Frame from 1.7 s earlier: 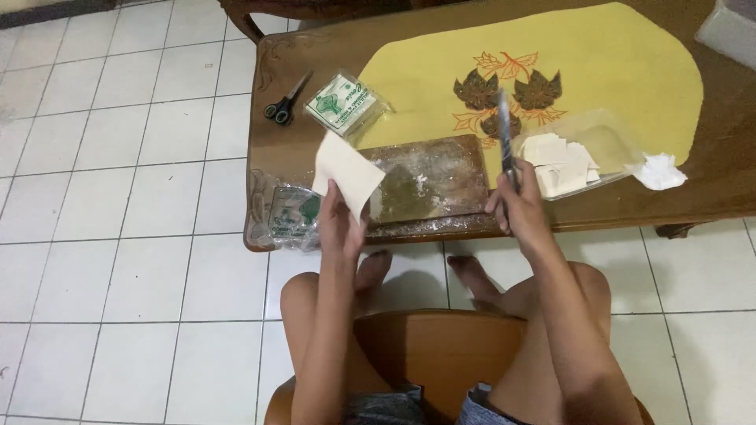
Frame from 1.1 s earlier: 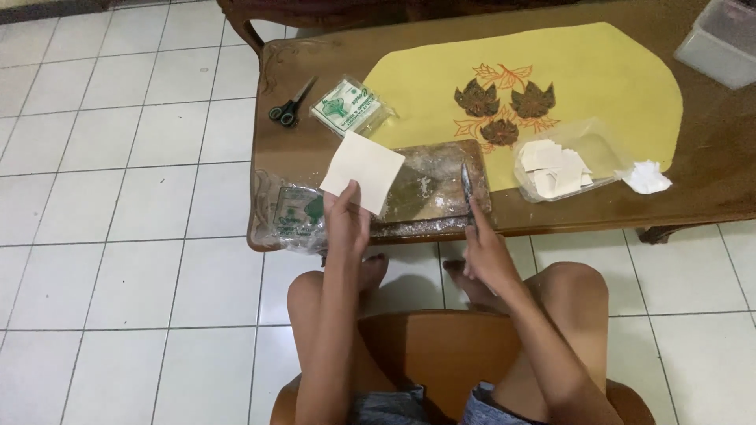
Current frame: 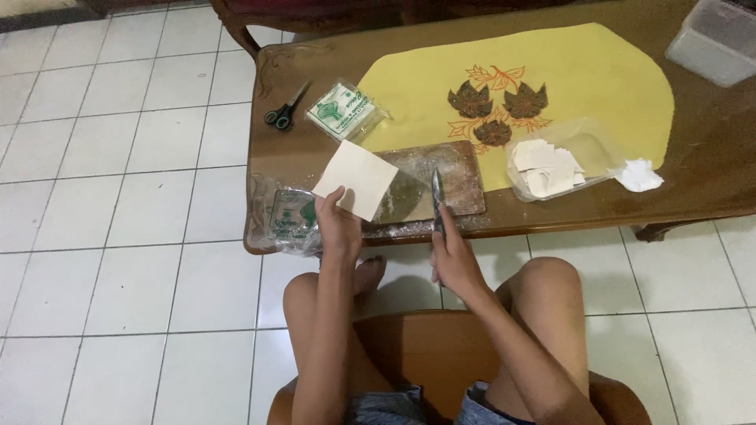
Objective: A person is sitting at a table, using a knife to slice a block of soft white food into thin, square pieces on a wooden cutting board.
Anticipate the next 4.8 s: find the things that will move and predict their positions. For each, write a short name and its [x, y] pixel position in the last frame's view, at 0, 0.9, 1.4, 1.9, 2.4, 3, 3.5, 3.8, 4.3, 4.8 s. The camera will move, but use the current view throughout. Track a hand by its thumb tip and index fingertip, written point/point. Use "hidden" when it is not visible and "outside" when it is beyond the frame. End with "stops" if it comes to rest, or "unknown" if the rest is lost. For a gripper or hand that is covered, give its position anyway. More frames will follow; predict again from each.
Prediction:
kitchen knife: [438, 215] [458, 218] [422, 240] [444, 236] [436, 245] [400, 248] [404, 254] [424, 232] [415, 247] [489, 196]
square white dough sheet: [356, 181] [351, 175] [358, 174] [355, 177] [356, 175] [359, 177] [364, 175] [361, 176] [376, 180] [429, 177]
left hand: [343, 182]/[329, 174] [336, 187]/[320, 167] [342, 186]/[330, 163] [338, 187]/[328, 164] [336, 186]/[329, 164] [338, 187]/[333, 166] [343, 183]/[339, 162] [340, 186]/[336, 165] [355, 187]/[354, 162] [408, 172]/[417, 165]
right hand: [438, 234]/[442, 211] [456, 246]/[460, 215] [419, 263]/[423, 227] [441, 248]/[449, 216] [429, 268]/[438, 230] [397, 265]/[404, 227] [403, 271]/[402, 236] [423, 254]/[430, 219] [417, 261]/[420, 223] [489, 216]/[503, 192]

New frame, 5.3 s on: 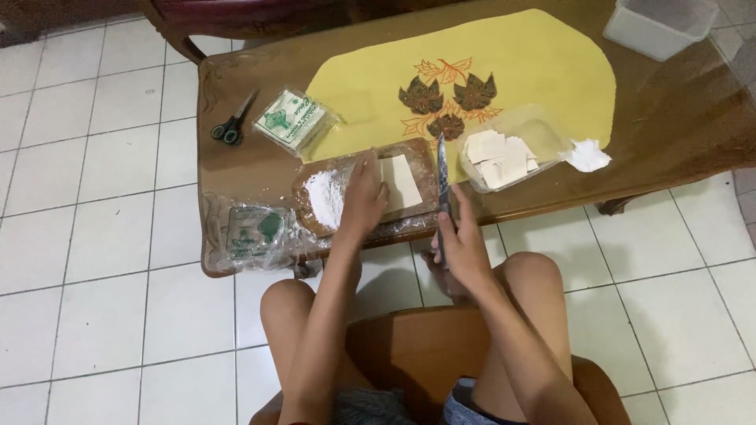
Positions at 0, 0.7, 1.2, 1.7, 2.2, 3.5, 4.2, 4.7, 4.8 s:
kitchen knife: [443, 195] [400, 220] [395, 212] [394, 209] [395, 208] [393, 201] [391, 198] [394, 204] [396, 211]
left hand: [384, 186]/[374, 152] [376, 212]/[375, 184] [376, 214]/[382, 189] [385, 219]/[383, 190] [388, 213]/[383, 183] stops
right hand: [444, 216]/[454, 189] [402, 241]/[399, 215] [397, 228]/[394, 205] [397, 227]/[394, 203] [399, 223]/[394, 201] [398, 214]/[392, 194] [399, 215]/[391, 195] [401, 222]/[393, 201] [404, 227]/[395, 207]

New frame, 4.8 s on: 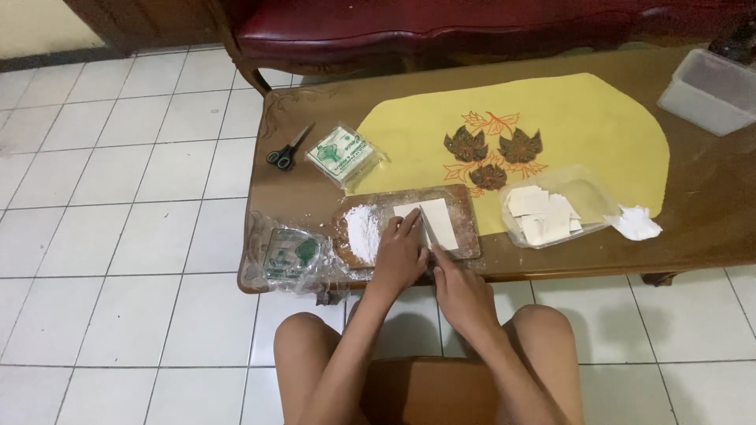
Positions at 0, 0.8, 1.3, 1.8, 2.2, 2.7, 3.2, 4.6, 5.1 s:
kitchen knife: [433, 251] [433, 244] [437, 258] [433, 248] [432, 246] [434, 248] [441, 267] stops
right hand: [441, 269]/[433, 247] [436, 261]/[431, 239] [443, 277]/[437, 249] [437, 267]/[432, 245] [437, 266]/[430, 244] [439, 268]/[432, 245] [450, 289]/[441, 267] [450, 300]/[442, 275] [447, 302]/[441, 277]

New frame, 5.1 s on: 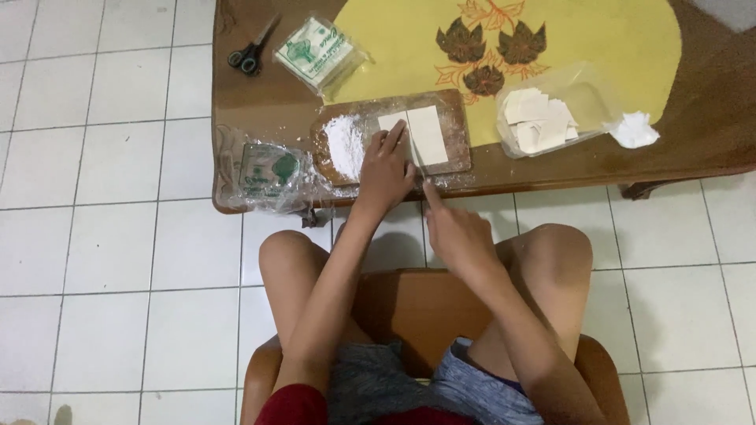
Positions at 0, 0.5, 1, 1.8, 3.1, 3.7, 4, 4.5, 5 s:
kitchen knife: [428, 185] [427, 181] [431, 200] [469, 163] [465, 175] [460, 184] [462, 184] [482, 168] [465, 176]
square white dough sheet: [412, 138] [412, 138] [412, 138] [417, 133] [426, 131] [424, 140] [426, 150] [400, 144] [410, 140]
left hand: [408, 165]/[405, 132] [408, 163]/[406, 131] [408, 164]/[406, 132] [408, 139]/[386, 113] [413, 121]/[414, 103] [423, 131]/[418, 107] [425, 133]/[422, 119] [374, 133]/[374, 120] [396, 160]/[382, 131]
right hand: [433, 216]/[427, 191] [435, 211]/[429, 189] [440, 230]/[435, 207] [470, 189]/[473, 160] [466, 193]/[468, 168] [466, 204]/[463, 186] [470, 202]/[465, 186] [483, 179]/[484, 159] [466, 192]/[466, 169]

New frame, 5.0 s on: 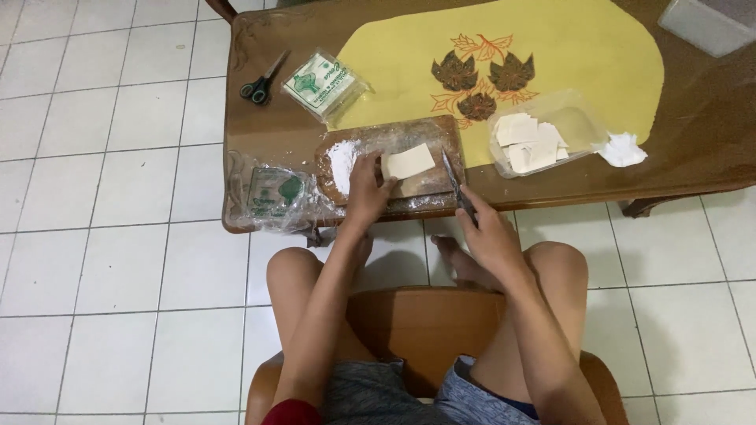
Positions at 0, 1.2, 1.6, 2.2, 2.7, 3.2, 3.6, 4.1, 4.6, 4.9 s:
kitchen knife: [461, 195] [459, 199] [464, 194] [419, 191] stops
left hand: [396, 180]/[383, 154] [393, 174]/[380, 148] [391, 174]/[380, 151] [406, 175]/[403, 159] [406, 177]/[404, 161] [407, 176]/[404, 160] [407, 177]/[404, 158] [394, 191]/[405, 170] stops
right hand: [461, 209]/[462, 188] [462, 211]/[462, 193] [465, 207]/[467, 182] [422, 218]/[420, 194] stops

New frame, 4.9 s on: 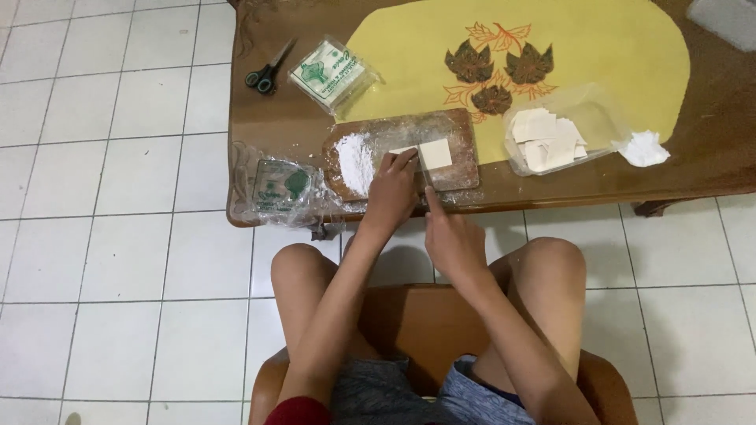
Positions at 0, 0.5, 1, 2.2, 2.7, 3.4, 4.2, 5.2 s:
kitchen knife: [429, 188] [428, 187] [428, 189] [425, 178] [425, 182] [428, 194] [431, 210] [481, 186]
left hand: [406, 190]/[415, 162] [406, 189]/[415, 160] [402, 192]/[413, 163] [405, 193]/[413, 164] [405, 193]/[414, 163] [403, 192]/[414, 164] [407, 187]/[415, 166] [412, 171]/[399, 155]
right hand: [431, 217]/[428, 192] [432, 217]/[430, 193] [433, 218]/[430, 194] [428, 205]/[428, 182] [425, 215]/[427, 191] [433, 226]/[431, 200] [437, 246]/[437, 216] [480, 206]/[488, 181]

